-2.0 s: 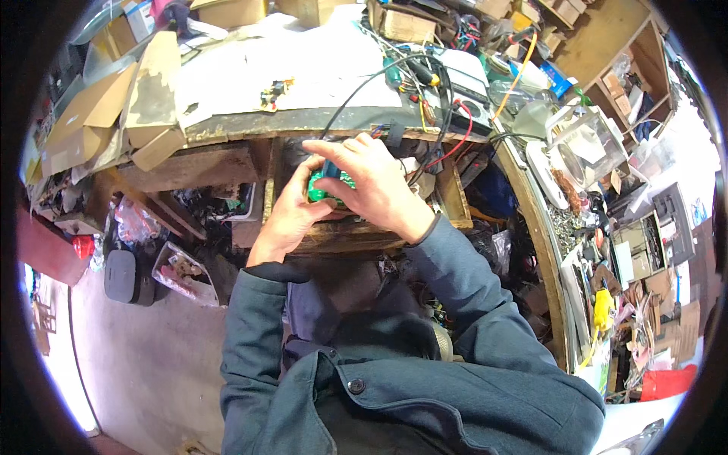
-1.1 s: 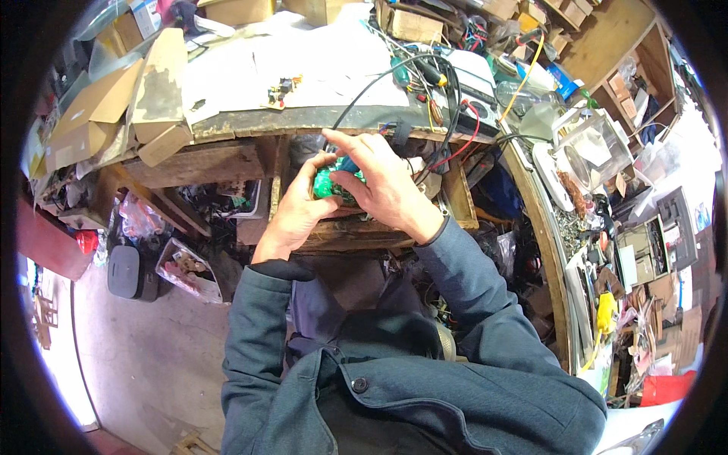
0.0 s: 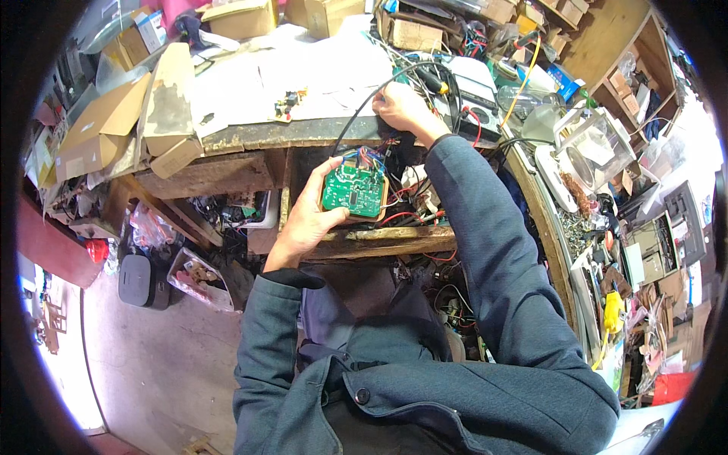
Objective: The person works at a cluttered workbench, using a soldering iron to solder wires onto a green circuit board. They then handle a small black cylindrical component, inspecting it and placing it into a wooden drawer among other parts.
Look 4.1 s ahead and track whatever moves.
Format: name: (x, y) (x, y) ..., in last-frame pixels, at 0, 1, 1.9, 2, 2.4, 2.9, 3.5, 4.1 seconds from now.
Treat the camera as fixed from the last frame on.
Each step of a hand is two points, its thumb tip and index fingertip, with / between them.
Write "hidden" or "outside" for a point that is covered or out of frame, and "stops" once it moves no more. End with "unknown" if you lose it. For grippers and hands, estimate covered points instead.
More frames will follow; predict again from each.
right hand: (376, 103)/(378, 106) (350, 173)/(344, 166) (350, 169)/(347, 168) (350, 170)/(348, 168) (347, 170)/(351, 166) (349, 171)/(348, 165) (347, 174)/(348, 168) (357, 147)/(351, 127)

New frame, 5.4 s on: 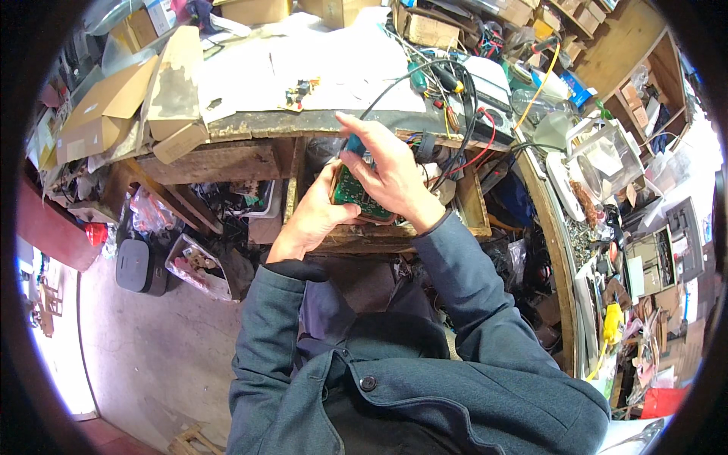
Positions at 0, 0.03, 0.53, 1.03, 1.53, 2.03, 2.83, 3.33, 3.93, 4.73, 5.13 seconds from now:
blue-handled screwdriver: (354, 146) (356, 145) (349, 143) (356, 142) (362, 137) (389, 98) (414, 187) (421, 185) hidden hidden hidden
right hand: (343, 158)/(343, 117) (342, 158)/(342, 115) (349, 159)/(347, 115) (350, 155)/(350, 116) (345, 151)/(352, 117) (377, 102)/(377, 99) (396, 191)/(398, 184) (405, 184)/(406, 180) (405, 188)/(399, 184) (399, 185)/(405, 185) (398, 187)/(408, 185)

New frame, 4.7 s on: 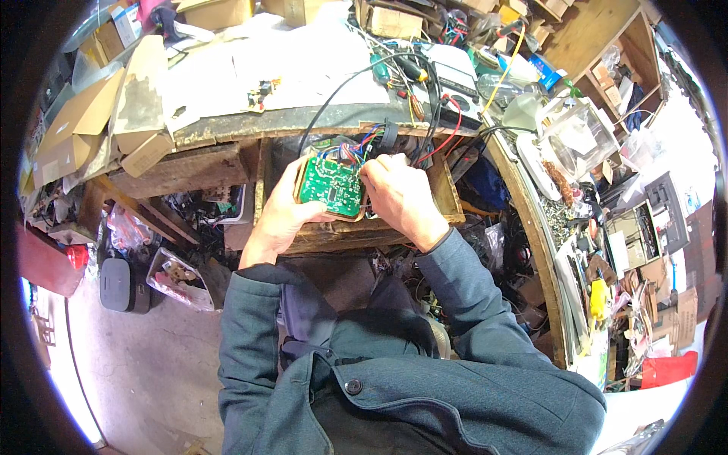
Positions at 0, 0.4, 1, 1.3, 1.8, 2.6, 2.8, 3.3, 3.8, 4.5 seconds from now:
blue-handled screwdriver: hidden hidden (406, 160) (391, 157) (388, 158) (371, 155) (374, 160) stops
right hand: (367, 178)/(373, 177) (366, 180)/(376, 178) (394, 162)/(398, 149) (374, 158)/(377, 145) (369, 160)/(372, 145) (362, 162)/(367, 123) (356, 168)/(367, 126) (362, 172)/(370, 128) (365, 172)/(370, 130) (364, 174)/(368, 134)

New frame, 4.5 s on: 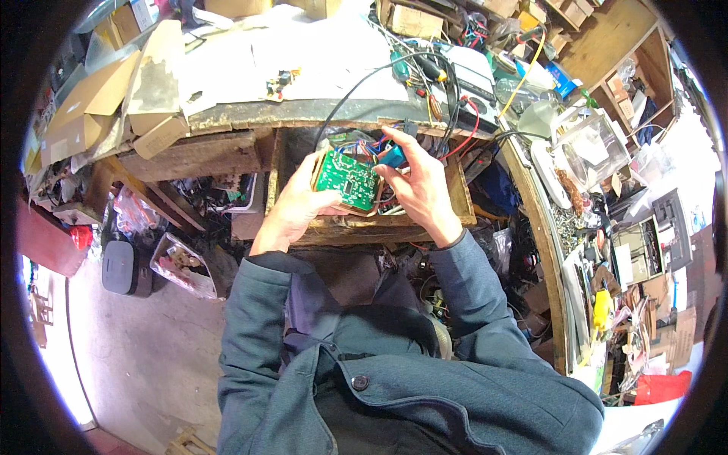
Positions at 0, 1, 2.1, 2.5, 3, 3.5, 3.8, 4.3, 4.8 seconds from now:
blue-handled screwdriver: (391, 158) (376, 183) hidden hidden hidden (369, 181) (370, 182) (378, 181) (375, 186)
right hand: (380, 170)/(387, 131) (372, 201)/(362, 157) (373, 189)/(372, 177) (368, 194)/(367, 175) (366, 188)/(364, 171) (370, 195)/(370, 174) (365, 196)/(369, 176) (374, 196)/(373, 178) (376, 195)/(371, 182)

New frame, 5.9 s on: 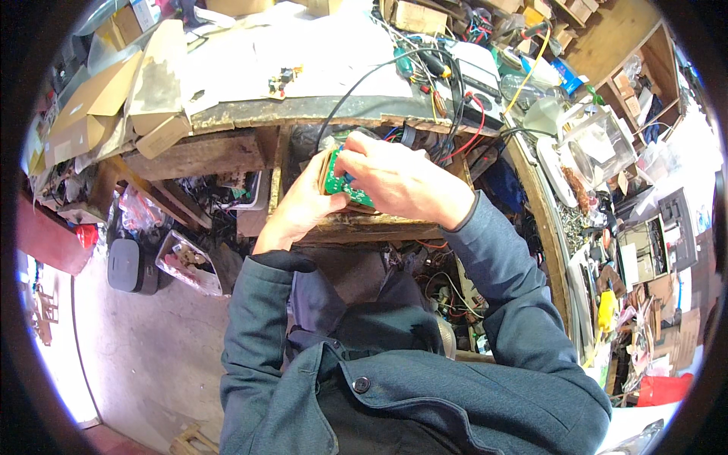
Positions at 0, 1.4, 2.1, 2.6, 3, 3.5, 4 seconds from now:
copper-framed control panel with green circuit board and wires: (354, 181) (352, 180) (354, 180) (352, 180) (353, 178) (354, 180) (342, 168)
blue-handled screwdriver: (347, 177) (350, 166) (353, 164) (356, 161) (357, 159) (363, 156) (438, 189)
left hand: (351, 200)/(347, 151) (345, 199)/(345, 155) (350, 194)/(345, 158) (347, 193)/(344, 153) (348, 193)/(344, 156) (347, 194)/(340, 152) (322, 170)/(337, 146)
right hand: (354, 187)/(354, 174) (351, 180)/(331, 137) (348, 184)/(336, 140) (351, 180)/(342, 137) (346, 178)/(339, 134) (343, 173)/(347, 129) (434, 193)/(435, 181)

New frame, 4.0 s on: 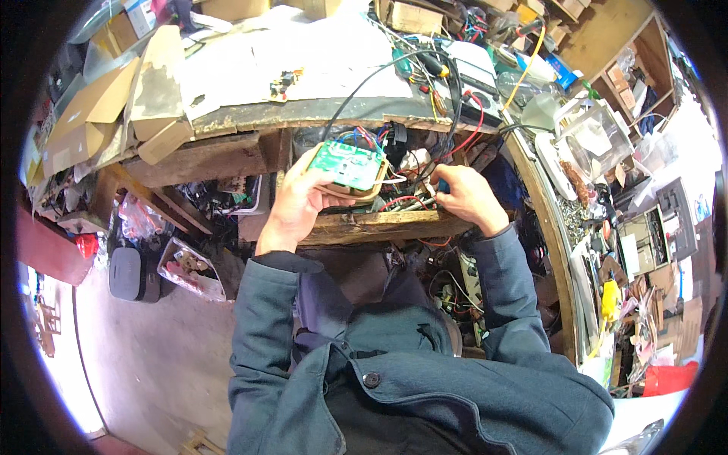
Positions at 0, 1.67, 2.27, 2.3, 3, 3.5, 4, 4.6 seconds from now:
copper-framed control panel with green circuit board and wires: (347, 168) (324, 181) (314, 170) (312, 170) (334, 184) (289, 112) (236, 169) (350, 151)
left hand: (327, 171)/(341, 147) (288, 171)/(319, 147) (275, 148)/(311, 135) (273, 148)/(310, 135) (322, 193)/(329, 156) (267, 134)/(270, 87) (221, 177)/(263, 165) (281, 186)/(308, 206)
right hand: (437, 191)/(437, 179) (380, 186)/(383, 177) (378, 194)/(386, 130) (378, 194)/(387, 130) (367, 170)/(367, 136) (398, 148)/(397, 88) (360, 200)/(344, 151) (363, 151)/(364, 134)

